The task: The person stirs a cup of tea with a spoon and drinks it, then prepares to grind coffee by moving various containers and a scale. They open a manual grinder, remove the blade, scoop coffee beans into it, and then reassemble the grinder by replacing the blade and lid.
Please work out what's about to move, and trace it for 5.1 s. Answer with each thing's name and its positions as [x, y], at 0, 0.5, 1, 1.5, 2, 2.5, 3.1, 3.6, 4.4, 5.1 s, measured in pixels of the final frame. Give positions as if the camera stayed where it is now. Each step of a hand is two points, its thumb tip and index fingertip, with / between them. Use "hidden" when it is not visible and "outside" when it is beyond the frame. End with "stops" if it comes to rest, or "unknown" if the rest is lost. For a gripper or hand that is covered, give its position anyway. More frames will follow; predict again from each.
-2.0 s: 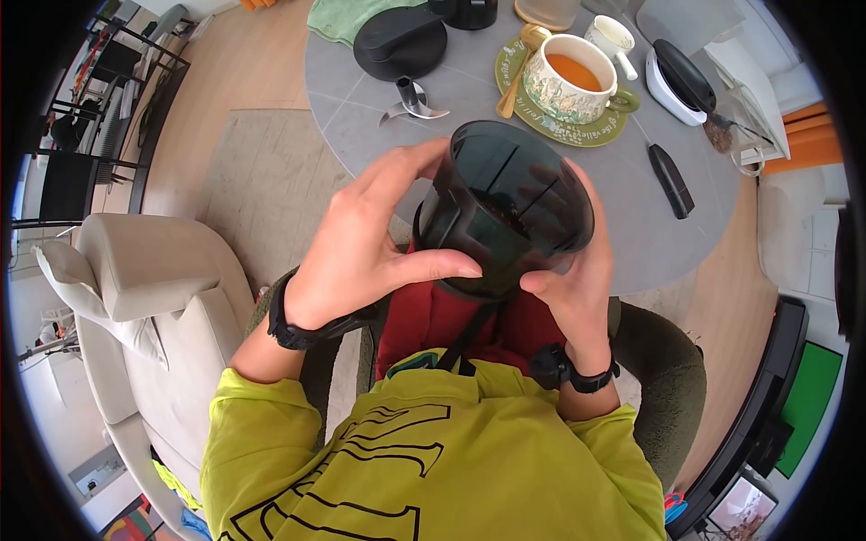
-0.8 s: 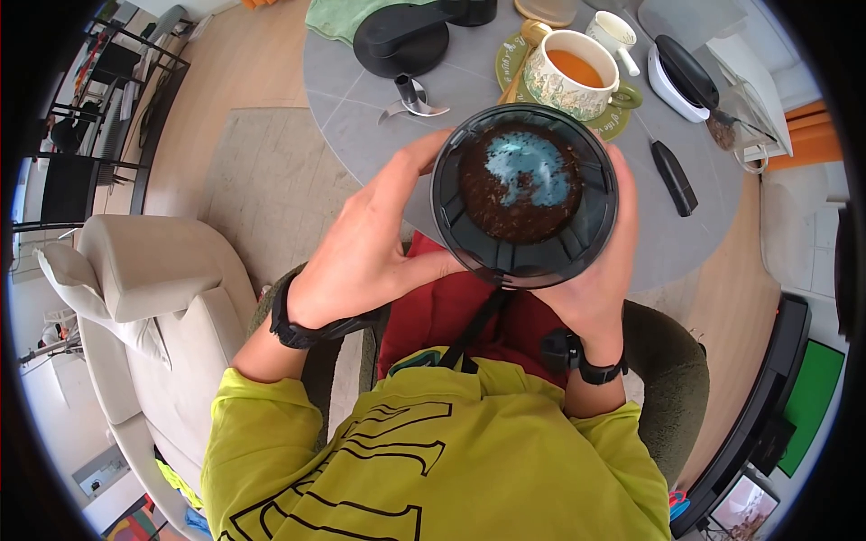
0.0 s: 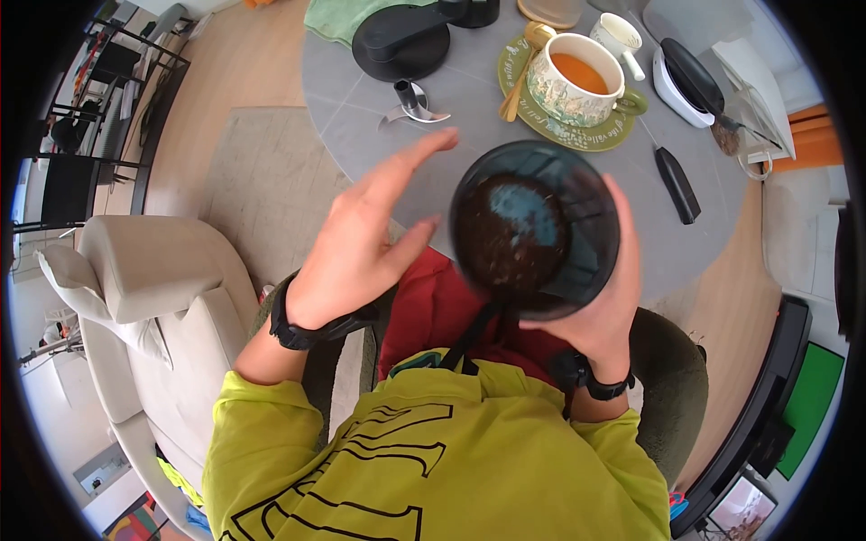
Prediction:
dark translucent grinder bowl: [532, 230] [587, 215] [539, 245] [561, 237] [534, 248] [544, 247] [594, 223] [560, 211] [539, 185] [563, 191]
metal grinder blade: [413, 108] [413, 108] [413, 108] [413, 108] [413, 108] [413, 108] [413, 108] [413, 108] [416, 106] [545, 200]
left hand: [428, 224]/[449, 137] [419, 206]/[452, 168] [428, 217]/[463, 161] [422, 194]/[439, 146] [397, 160]/[434, 155] [405, 169]/[440, 163] [397, 168]/[434, 165] [360, 136]/[360, 101] [413, 101]/[412, 76] [557, 191]/[573, 168]
right hand: [509, 310]/[613, 168] [529, 311]/[649, 182] [517, 310]/[614, 193] [517, 327]/[638, 193] [505, 310]/[619, 195] [500, 323]/[612, 195] [537, 308]/[685, 198] [538, 273]/[650, 181] [515, 250]/[604, 153] [518, 258]/[610, 156]

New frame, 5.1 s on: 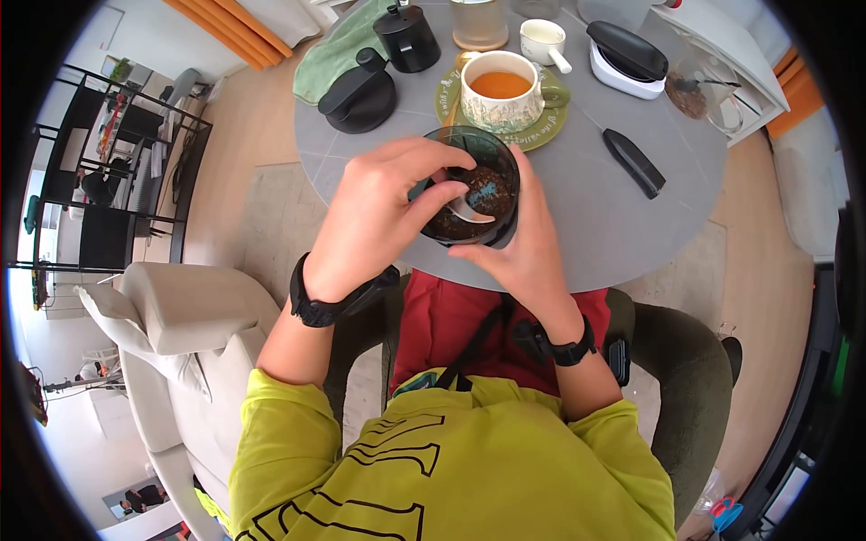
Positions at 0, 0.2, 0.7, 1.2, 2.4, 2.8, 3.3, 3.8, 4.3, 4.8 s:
dark translucent grinder bowl: [476, 189] [477, 189] [476, 187] [474, 187] [457, 189] [456, 194] [455, 189] [486, 230] [491, 231] [497, 232]
metal grinder blade: [457, 200] [477, 195] [465, 196] [459, 194] [464, 200] [464, 200] [464, 200] hidden hidden hidden
black grinder lid with crank: [360, 97] [360, 97] [360, 97] [360, 97] [360, 97] [358, 98] [336, 84] [449, 176] stops
left hand: [451, 188]/[459, 166] [463, 184]/[467, 163] [452, 190]/[458, 170] [442, 187]/[451, 165] [359, 124]/[317, 87] [357, 109]/[338, 90] [302, 96]/[295, 72] [406, 191]/[402, 153] [418, 189]/[415, 153] [384, 171]/[392, 138]

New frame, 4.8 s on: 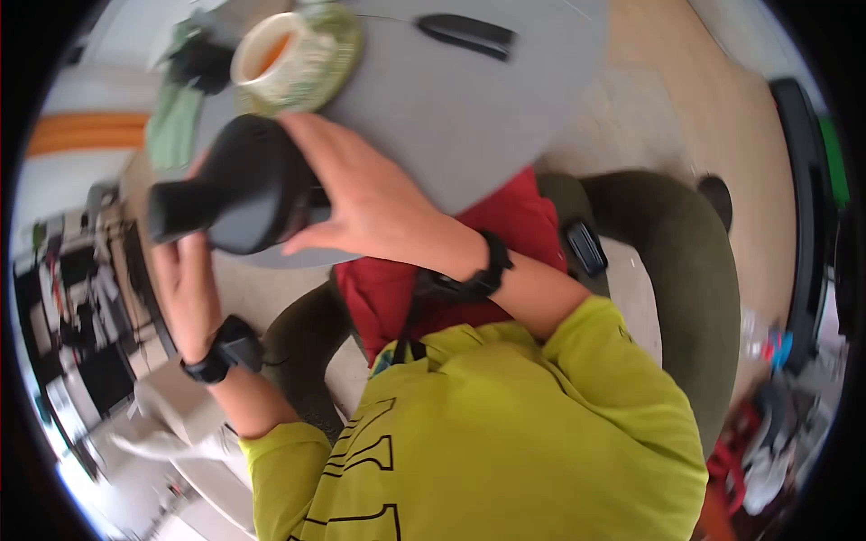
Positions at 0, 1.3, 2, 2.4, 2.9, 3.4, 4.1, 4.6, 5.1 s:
dark translucent grinder bowl: [309, 206] [308, 196] [311, 212] [309, 210] [298, 225] [256, 257] [244, 266] stops
black grinder lid with crank: [250, 184] [246, 183] [249, 185] [245, 190] [239, 191] [211, 209] [214, 215] [218, 209] [221, 208]
left hand: [188, 222]/[188, 183] [203, 206]/[208, 157] [190, 212]/[199, 158] [200, 228]/[190, 205] [243, 243]/[203, 174] [248, 240]/[193, 176] [240, 250]/[188, 187] stops
right hand: [294, 248]/[293, 113] [292, 242]/[285, 111] [300, 248]/[299, 121] [297, 253]/[289, 124] [296, 252]/[275, 117] [225, 218]/[167, 163] [215, 201]/[168, 132] [275, 192]/[246, 115] [237, 175]/[215, 84]

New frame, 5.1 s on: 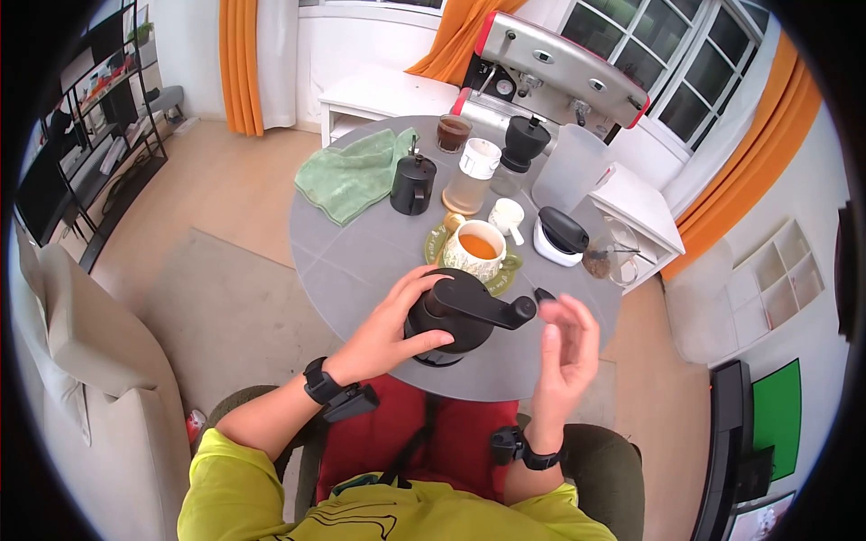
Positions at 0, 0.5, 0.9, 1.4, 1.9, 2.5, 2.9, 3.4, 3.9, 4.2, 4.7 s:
dark translucent grinder bowl: [438, 349] [439, 349] [439, 350] [439, 351] [439, 351] [438, 350] [438, 348] [352, 238] [344, 230] [343, 251] [353, 235]
black grinder lid with crank: [452, 310] [454, 310] [454, 309] [453, 309] [456, 311] [456, 311] [451, 310] [326, 197] [333, 197] [331, 213] [346, 201]
left hand: [446, 342]/[447, 281] [445, 338]/[447, 280] [449, 339]/[443, 279] [450, 340]/[445, 280] [450, 340]/[444, 280] [451, 364]/[442, 273] [450, 362]/[430, 270] [361, 238]/[303, 184] [360, 226]/[307, 178] [355, 248]/[304, 194] [366, 238]/[321, 183]
right hand: [546, 325]/[565, 294] [532, 330]/[544, 303] [525, 342]/[542, 309] [548, 342]/[566, 312] [513, 349]/[537, 313] [473, 348]/[490, 316] [472, 348]/[486, 316] [474, 348]/[488, 316] [474, 348]/[487, 319] [470, 347]/[482, 320] [465, 350]/[479, 323]

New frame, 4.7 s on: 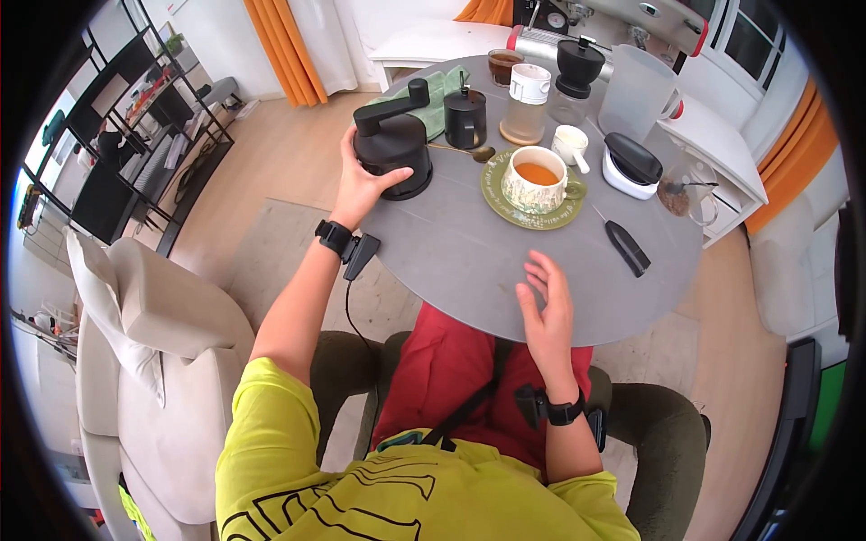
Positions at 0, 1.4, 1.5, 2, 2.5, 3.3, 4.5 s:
gold spoon: [460, 151] hidden hidden hidden hidden [608, 164] [587, 225]
cream patterned teacup: [534, 180] [534, 180] [534, 180] [534, 180] [534, 180] [534, 180] [537, 216]
green saucer with lettering: [532, 189] [532, 189] [532, 189] [532, 189] [532, 189] [532, 189] [535, 225]
left hand: [412, 172]/[362, 126] [363, 226]/[368, 208] [362, 228]/[367, 210] [372, 234]/[378, 227] unknown
right hand: [519, 285]/[535, 254] [443, 141]/[448, 148] [444, 142]/[449, 151] [453, 153]/[456, 159] [452, 119]/[460, 117] [625, 163]/[614, 165] [592, 258]/[591, 234]

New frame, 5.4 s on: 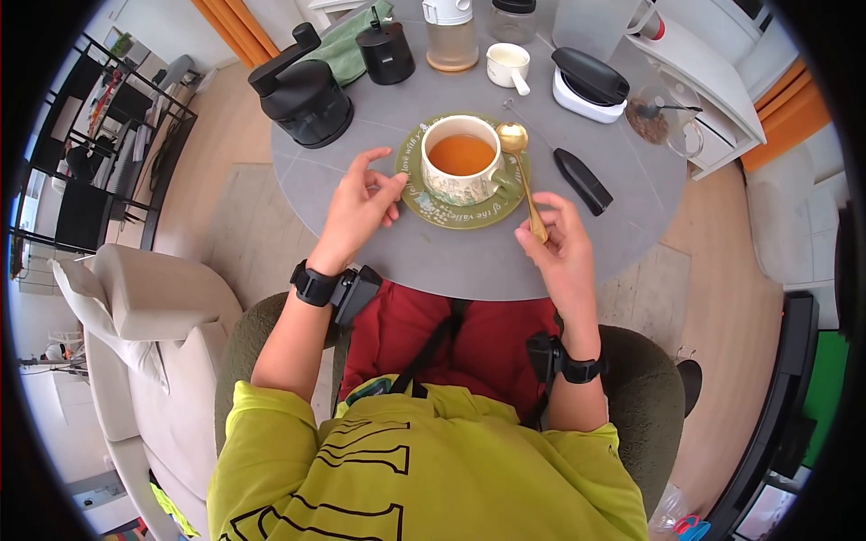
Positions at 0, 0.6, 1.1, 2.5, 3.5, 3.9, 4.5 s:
gold spoon: [524, 183] [457, 161] [424, 150] [384, 182] [384, 189] [386, 163] [398, 177]
cream patterned teacup: [461, 160] [461, 160] [461, 160] [425, 206] stops
green saucer with lettering: [460, 172] [460, 172] [460, 172] [426, 215] stops
left hand: [405, 179]/[393, 155] [452, 243]/[477, 211] [403, 165]/[409, 160] [347, 167]/[358, 160] [357, 177]/[369, 174] [350, 158]/[358, 149] [360, 161]/[372, 156]
right hand: [519, 233]/[535, 194] [460, 252]/[467, 229] [530, 202]/[542, 178] [488, 214]/[496, 188] [492, 217]/[499, 187] stops

